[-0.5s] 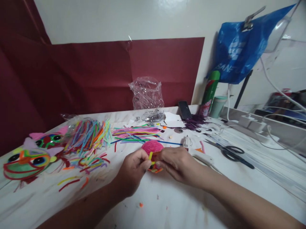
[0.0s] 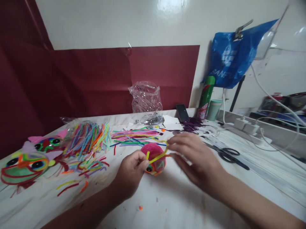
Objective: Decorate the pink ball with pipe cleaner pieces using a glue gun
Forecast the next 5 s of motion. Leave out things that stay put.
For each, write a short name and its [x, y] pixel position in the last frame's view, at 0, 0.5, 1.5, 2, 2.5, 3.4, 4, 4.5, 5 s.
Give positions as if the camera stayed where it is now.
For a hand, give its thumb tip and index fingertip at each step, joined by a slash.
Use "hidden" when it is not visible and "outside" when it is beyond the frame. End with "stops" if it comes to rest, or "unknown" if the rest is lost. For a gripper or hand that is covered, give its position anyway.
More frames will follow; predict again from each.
yellow pipe cleaner: [159, 156] [176, 162] [189, 161] [180, 149] [184, 150] [180, 148] [183, 152] [185, 149] [185, 148]
left hand: [148, 161]/[144, 167] [152, 168]/[151, 149] [153, 166]/[150, 144] [153, 168]/[152, 145] [154, 166]/[151, 145] [156, 167]/[152, 145] [153, 156]/[151, 146] stops
right hand: [179, 147]/[172, 144] [181, 164]/[175, 167] [162, 165]/[155, 169] [164, 163]/[157, 169] [159, 165]/[161, 170] [162, 167]/[155, 168] [158, 168]/[156, 167] [158, 163]/[156, 165] [158, 164]/[156, 165]

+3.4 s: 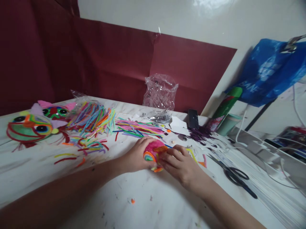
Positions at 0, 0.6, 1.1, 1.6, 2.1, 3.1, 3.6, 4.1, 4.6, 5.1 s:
yellow pipe cleaner: [190, 152] [192, 156] [195, 154] [195, 153] [192, 151] [192, 152] [194, 152] [192, 153] [169, 175] [177, 194]
left hand: [156, 164]/[158, 141] [156, 152]/[157, 141] [157, 151]/[156, 141] [156, 152]/[157, 140] [157, 153]/[157, 140] [157, 155]/[157, 140] [157, 154]/[156, 140] [155, 154]/[160, 148] [168, 175]/[168, 178] [160, 184]/[158, 201]
right hand: [165, 165]/[157, 164] [161, 165]/[158, 163] [161, 161]/[158, 161] [161, 161]/[158, 162] [166, 162]/[159, 163] [163, 160]/[159, 162] [163, 159]/[161, 161] [171, 165]/[170, 171] [175, 174]/[174, 181] [196, 203]/[190, 220]

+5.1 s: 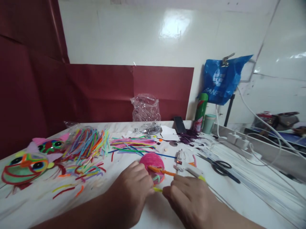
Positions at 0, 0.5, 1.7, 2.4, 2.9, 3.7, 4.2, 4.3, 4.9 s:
yellow pipe cleaner: [160, 190] [196, 210] [194, 218] [182, 184] [158, 166] [154, 168] [155, 168] [154, 167] [151, 170]
left hand: [148, 185]/[148, 199] outside outside [152, 188]/[152, 170] [154, 172]/[156, 152] [153, 162]/[155, 152] stops
right hand: [172, 191]/[172, 207] outside outside [169, 198]/[170, 206] [161, 170]/[160, 174] [159, 168]/[158, 172] [160, 171]/[157, 172] [161, 171]/[156, 173] [160, 173]/[157, 176]

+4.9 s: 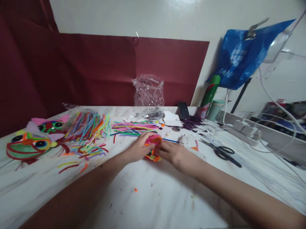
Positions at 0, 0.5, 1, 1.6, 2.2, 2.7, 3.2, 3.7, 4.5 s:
yellow pipe cleaner: [153, 152] [153, 153] [153, 153] [153, 153] [155, 149] [154, 148] stops
right hand: [162, 155]/[158, 157] [160, 151]/[158, 155] [163, 147]/[162, 151] [160, 151]/[161, 152] [162, 147]/[160, 149] [162, 144]/[160, 145] [163, 145]/[160, 147] [163, 144]/[160, 145] [162, 144]/[159, 144]

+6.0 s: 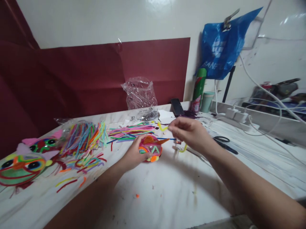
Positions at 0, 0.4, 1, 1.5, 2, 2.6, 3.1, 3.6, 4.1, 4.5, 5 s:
yellow pipe cleaner: [168, 128] [170, 115] [182, 139] stops
white glue gun: [188, 148] [188, 148] [188, 144] [196, 128] [198, 127] [180, 155] [175, 157] [174, 157] [174, 157] [176, 158] [177, 159]
left hand: [152, 153]/[149, 136] [152, 152]/[148, 136] [151, 147]/[144, 134] [149, 147]/[142, 135] [148, 146]/[141, 134] [153, 151]/[147, 136] [155, 154]/[150, 137] stops
right hand: [167, 128]/[170, 132] [170, 117]/[170, 118] [190, 149]/[190, 148] [201, 133]/[199, 137] [200, 136]/[197, 133] [183, 169]/[176, 164] [181, 169]/[181, 170] [179, 167]/[180, 170] [179, 165]/[182, 170] [181, 167]/[183, 171] [181, 169]/[186, 173]

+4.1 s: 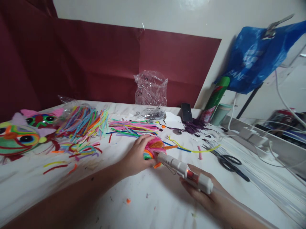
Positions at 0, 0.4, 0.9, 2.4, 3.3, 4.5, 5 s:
right hand: [184, 180]/[186, 186] [186, 183]/[188, 188] [185, 184]/[191, 191] [185, 181]/[189, 188] [185, 179]/[187, 184] [188, 184]/[192, 190] [188, 185]/[193, 190]

